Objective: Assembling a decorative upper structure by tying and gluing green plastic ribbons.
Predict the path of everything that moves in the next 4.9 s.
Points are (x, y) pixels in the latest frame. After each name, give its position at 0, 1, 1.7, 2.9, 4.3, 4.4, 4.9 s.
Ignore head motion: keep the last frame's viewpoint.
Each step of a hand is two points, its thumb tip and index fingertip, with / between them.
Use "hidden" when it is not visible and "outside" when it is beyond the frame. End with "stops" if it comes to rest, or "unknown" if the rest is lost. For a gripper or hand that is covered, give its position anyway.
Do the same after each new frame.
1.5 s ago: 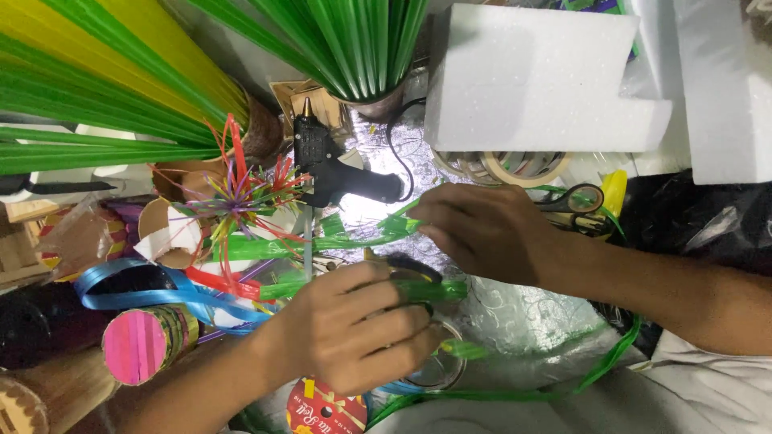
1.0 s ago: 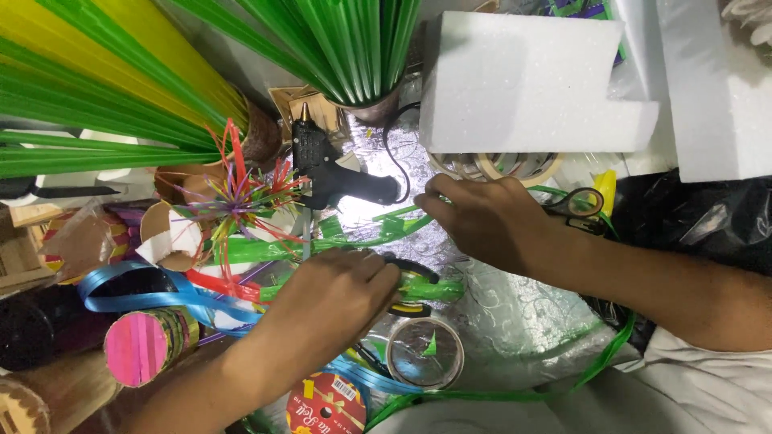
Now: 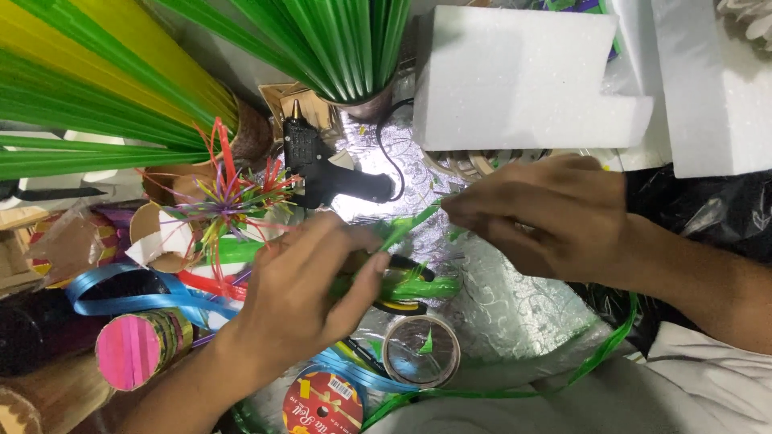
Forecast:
black-handled scissors: (536, 205) (504, 208) (516, 264) (481, 244) (448, 243) (448, 241) (454, 243)
short green plastic ribbon piece: (410, 225) (417, 225) (394, 224) (397, 217) (383, 239) (383, 245) (390, 253)
left hand: (380, 252)/(370, 254) (403, 255)/(414, 225) (387, 256)/(391, 215) (394, 241)/(392, 192) (373, 248)/(411, 243) (360, 251)/(411, 250) (388, 269)/(414, 255)
right hand: (463, 216)/(459, 204) (557, 233)/(521, 203) (589, 309)/(515, 248) (534, 279)/(483, 227) (485, 269)/(466, 229) (484, 259)/(468, 225) (491, 245)/(483, 222)

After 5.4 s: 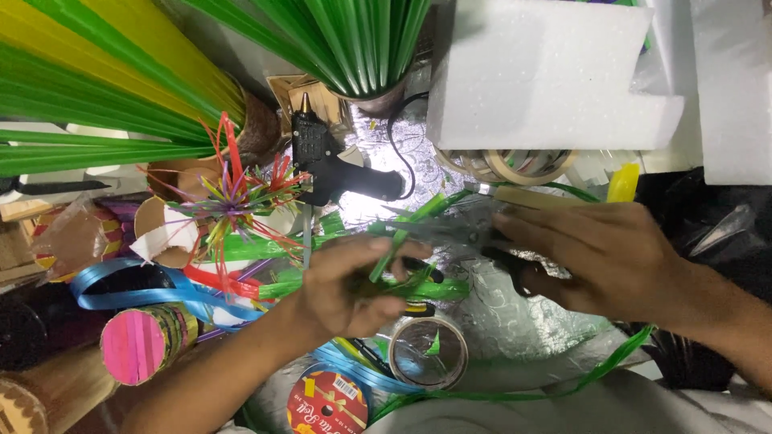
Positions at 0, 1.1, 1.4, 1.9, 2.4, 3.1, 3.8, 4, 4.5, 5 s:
black-handled scissors: (473, 239) (452, 254) (449, 251) (445, 252) (445, 254) (453, 265) (440, 253) (447, 238) (473, 222) (468, 278)
short green plastic ribbon piece: (391, 253) (427, 209) (427, 208) (431, 214) (437, 219) (430, 221) (430, 242) (423, 249) (425, 236) (359, 192)
left hand: (401, 302)/(385, 244) (404, 243)/(406, 245) (406, 237)/(401, 244) (406, 237)/(404, 246) (414, 242)/(410, 254) (433, 254)/(418, 203) (414, 243)/(427, 236) (406, 249)/(416, 245) (418, 249)/(431, 230) (366, 208)/(393, 198)
right hand: (512, 262)/(507, 228) (471, 325)/(452, 250) (467, 322)/(448, 247) (466, 325)/(447, 249) (463, 325)/(444, 250) (460, 315)/(444, 244) (467, 293)/(450, 239) (471, 288)/(459, 221) (474, 292)/(478, 210) (504, 348)/(470, 272)

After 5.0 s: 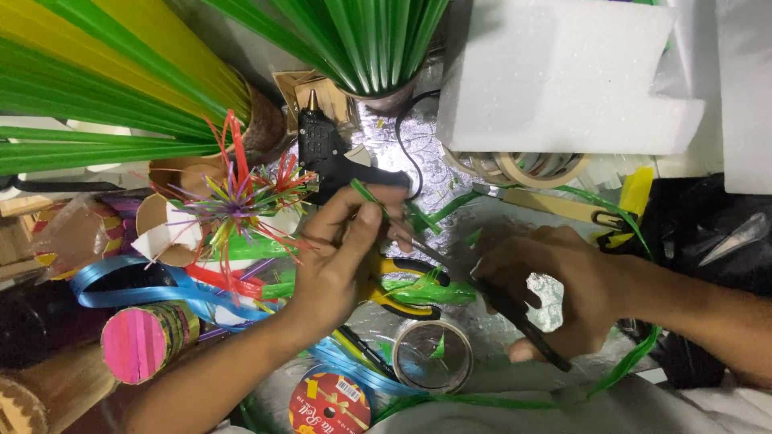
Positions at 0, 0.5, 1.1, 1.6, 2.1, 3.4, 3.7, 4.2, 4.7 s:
black-handled scissors: (476, 283) (479, 281) (483, 281) (474, 274) (472, 271) (471, 271) (468, 271) stops
short green plastic ribbon piece: (367, 194) (373, 201) (393, 211) (399, 209) (397, 208) (404, 218) (406, 220) (415, 227) (415, 226)
left hand: (374, 210)/(402, 200) (363, 204)/(387, 198) (391, 213)/(412, 212) (396, 214)/(417, 214) (396, 212)/(416, 213) (402, 221)/(418, 215) (402, 221)/(415, 214) (410, 228)/(416, 232) (417, 236)/(423, 219)
right hand: (513, 356)/(478, 277) (518, 354)/(481, 276) (510, 343)/(476, 273) (513, 333)/(468, 276) (506, 329)/(469, 276) (505, 331)/(472, 276) (504, 333)/(471, 274) (501, 331)/(469, 272) (495, 331)/(464, 262)

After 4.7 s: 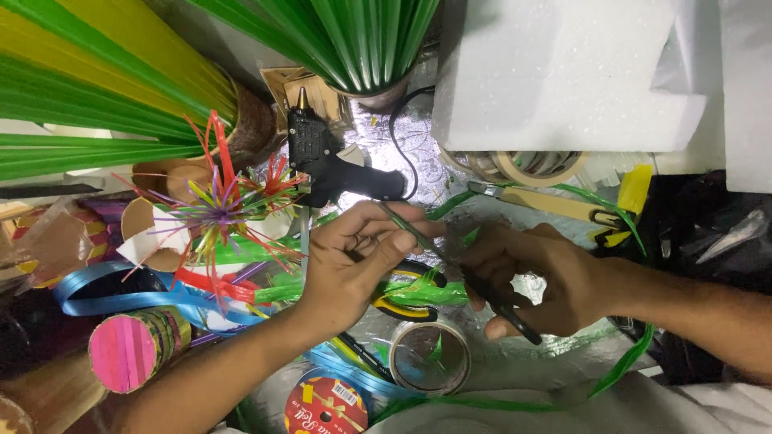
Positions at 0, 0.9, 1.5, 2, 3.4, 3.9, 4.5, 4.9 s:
black-handled scissors: (461, 271) (471, 265) hidden hidden (468, 283) (483, 247) (471, 245) (469, 251)
short green plastic ribbon piece: (410, 229) (415, 231) (430, 219) (444, 248) (442, 253) (444, 232) (417, 218) (426, 237)
left hand: (412, 240)/(417, 222) (412, 242)/(421, 223) (430, 231)/(427, 210) (445, 256)/(446, 246) (446, 259)/(445, 254) (434, 246)/(431, 242) (409, 232)/(416, 211) (413, 243)/(426, 228)
right hand: (492, 335)/(460, 265) (507, 304)/(456, 251) (470, 238)/(452, 223) (449, 255)/(449, 246) (451, 254)/(458, 269) (468, 248)/(467, 228) (481, 261)/(433, 216) (453, 251)/(430, 243)

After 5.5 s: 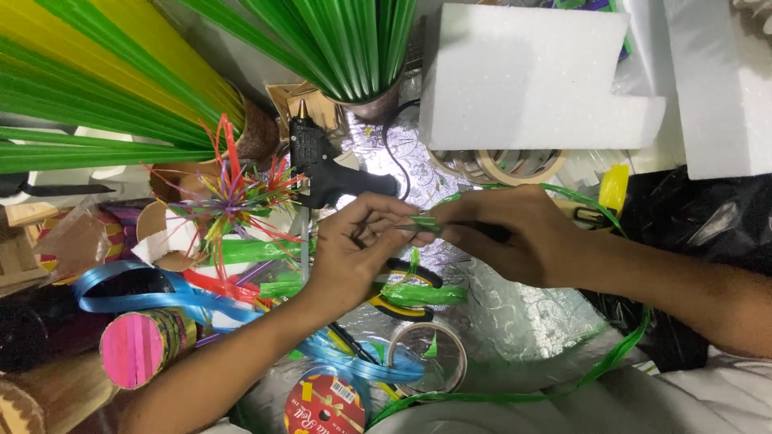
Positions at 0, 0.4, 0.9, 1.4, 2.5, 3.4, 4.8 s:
short green plastic ribbon piece: (423, 223) (423, 229) (413, 236) (418, 233) (415, 236) stops
left hand: (408, 229)/(415, 212) (417, 231)/(418, 212) (415, 242)/(418, 253) (418, 240)/(419, 251) (424, 245)/(426, 261) (424, 254)/(423, 263) (424, 251)/(420, 264)
right hand: (439, 225)/(418, 225) (454, 226)/(426, 222) (458, 227)/(424, 234) (459, 228)/(419, 228) (462, 235)/(415, 228) (467, 225)/(424, 234) (469, 223)/(425, 229)

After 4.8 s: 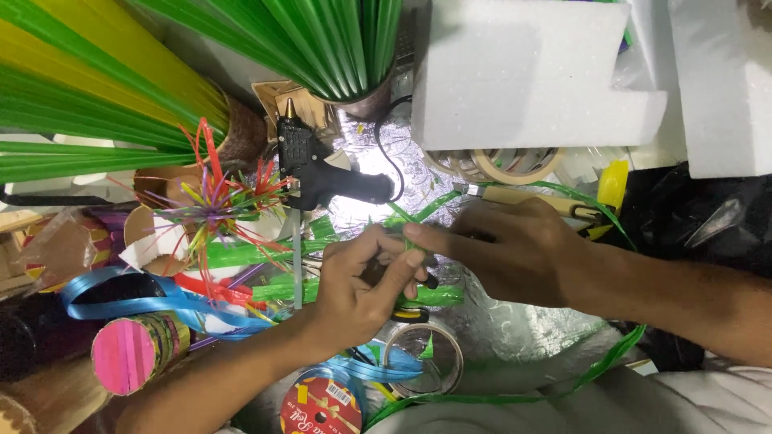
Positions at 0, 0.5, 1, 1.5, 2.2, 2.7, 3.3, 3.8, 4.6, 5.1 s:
right hand: (464, 224)/(418, 233) (457, 256)/(415, 201) (470, 222)/(422, 229) (451, 261)/(406, 209) (454, 239)/(432, 223) (447, 252)/(416, 234) (462, 251)/(430, 180) (443, 252)/(415, 230) (453, 254)/(409, 200) (453, 229)/(419, 231)

